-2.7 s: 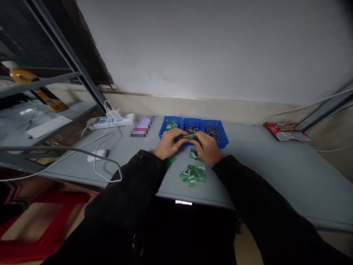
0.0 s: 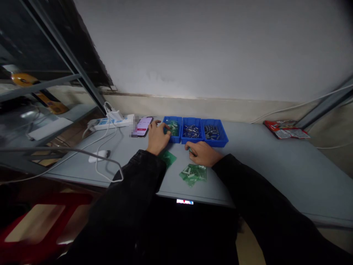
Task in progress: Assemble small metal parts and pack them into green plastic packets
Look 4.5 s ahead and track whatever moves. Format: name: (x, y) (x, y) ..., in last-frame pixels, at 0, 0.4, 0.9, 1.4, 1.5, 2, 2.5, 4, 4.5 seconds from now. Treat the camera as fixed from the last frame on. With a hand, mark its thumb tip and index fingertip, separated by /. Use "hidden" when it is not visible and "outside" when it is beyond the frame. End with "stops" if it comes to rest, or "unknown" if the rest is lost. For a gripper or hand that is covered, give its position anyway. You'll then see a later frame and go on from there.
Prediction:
green packet of metal parts: (192, 152) (189, 138) (191, 137) (189, 137) (188, 137) (190, 137) (189, 138) (190, 135) (190, 133)
left hand: (168, 132)/(169, 129) (186, 138)/(188, 132) (188, 139)/(188, 138) (190, 140)/(187, 139) (190, 140)/(189, 137) (188, 138)/(189, 138) (189, 139)/(188, 138) (190, 140)/(186, 140) (189, 139)/(184, 139)
right hand: (192, 154)/(186, 151) (194, 140)/(188, 135) (191, 140)/(192, 136) (190, 140)/(193, 143) (191, 140)/(194, 143) (191, 140)/(191, 141) (190, 141)/(190, 141) (190, 140)/(195, 143) (191, 138)/(195, 139)

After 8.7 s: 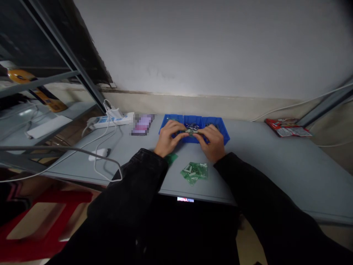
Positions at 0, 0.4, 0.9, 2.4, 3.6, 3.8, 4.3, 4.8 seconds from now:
green packet of metal parts: (191, 132) (170, 122) (173, 125) (173, 125) hidden hidden hidden hidden
green packet of metal parts: (190, 174) (190, 174) (189, 173) (195, 138) (192, 138) (193, 136) (195, 131) (177, 124)
left hand: (189, 133)/(187, 132) (167, 118)/(163, 120) (169, 130)/(165, 122) (190, 137)/(188, 136) (190, 138)/(186, 129) (188, 134)/(184, 130) (183, 131)/(189, 127) (173, 121)/(172, 121)
right hand: (195, 134)/(195, 135) (191, 140)/(193, 141) (192, 179)/(184, 166) (191, 139)/(195, 141) (193, 137)/(192, 138) (195, 136)/(194, 129) (201, 136)/(194, 128) (196, 134)/(201, 144)

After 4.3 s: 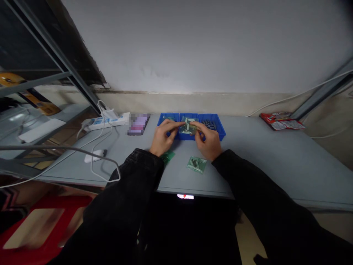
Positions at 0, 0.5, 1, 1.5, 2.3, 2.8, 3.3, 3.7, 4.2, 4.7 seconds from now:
green packet of metal parts: (189, 127) (171, 121) stops
green packet of metal parts: (196, 164) (196, 164) (196, 164) (196, 166) (194, 160) (196, 143) (189, 132) stops
left hand: (179, 128)/(185, 124) (168, 119)/(168, 119) (166, 116)/(167, 119) (166, 126)/(166, 123) (172, 122)/(173, 120) (193, 143)/(192, 143) (188, 135)/(185, 134) (185, 132)/(185, 134) (187, 134)/(186, 133) (187, 135)/(183, 136)
right hand: (197, 133)/(190, 125) (192, 131)/(197, 140) (180, 157)/(189, 153) (182, 161)/(188, 155) (180, 145)/(194, 151) (193, 130)/(201, 142) (188, 134)/(195, 140) (187, 137)/(189, 137) (192, 132)/(192, 131) (190, 133)/(192, 136)

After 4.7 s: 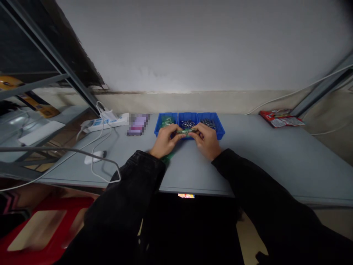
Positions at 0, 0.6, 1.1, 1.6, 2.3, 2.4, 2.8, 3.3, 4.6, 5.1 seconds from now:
green packet of metal parts: (187, 132) (185, 129) (185, 133) (159, 115) (168, 121) stops
empty green plastic packets: (167, 158) (167, 158) (167, 158) (167, 158) (165, 155) (165, 155) (181, 133) (182, 133) (184, 132) (186, 133)
left hand: (185, 135)/(182, 135) (179, 132)/(185, 125) (187, 136)/(182, 139) (163, 118)/(158, 125) (164, 126)/(163, 126) (164, 126)/(163, 126) (178, 127)/(181, 128) (185, 134)/(183, 132) (185, 132)/(176, 137) (184, 132)/(177, 139)
right hand: (189, 132)/(191, 135) (194, 131)/(190, 127) (185, 136)/(191, 143) (183, 139)/(185, 142) (170, 161)/(166, 157) (170, 160)/(168, 158) (184, 135)/(180, 135) (186, 132)/(185, 130) (181, 138)/(188, 141) (177, 139)/(188, 143)

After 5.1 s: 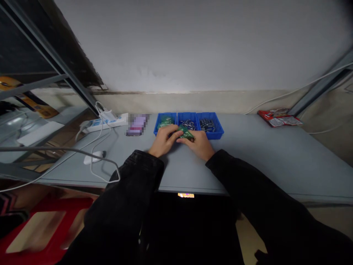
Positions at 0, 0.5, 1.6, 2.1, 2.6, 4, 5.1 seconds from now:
empty green plastic packets: (186, 133) (187, 133) (186, 129) (186, 128) (185, 130) (183, 131) (166, 123)
left hand: (183, 131)/(176, 139) (183, 131)/(175, 139) (183, 130)/(178, 133) (183, 131)/(183, 127) (183, 131)/(179, 134) (182, 130)/(176, 137) (162, 114)/(159, 114)
right hand: (177, 139)/(187, 143) (177, 140)/(189, 146) (181, 135)/(187, 144) (185, 132)/(190, 135) (184, 132)/(191, 136) (181, 135)/(183, 136) (185, 139)/(184, 133)

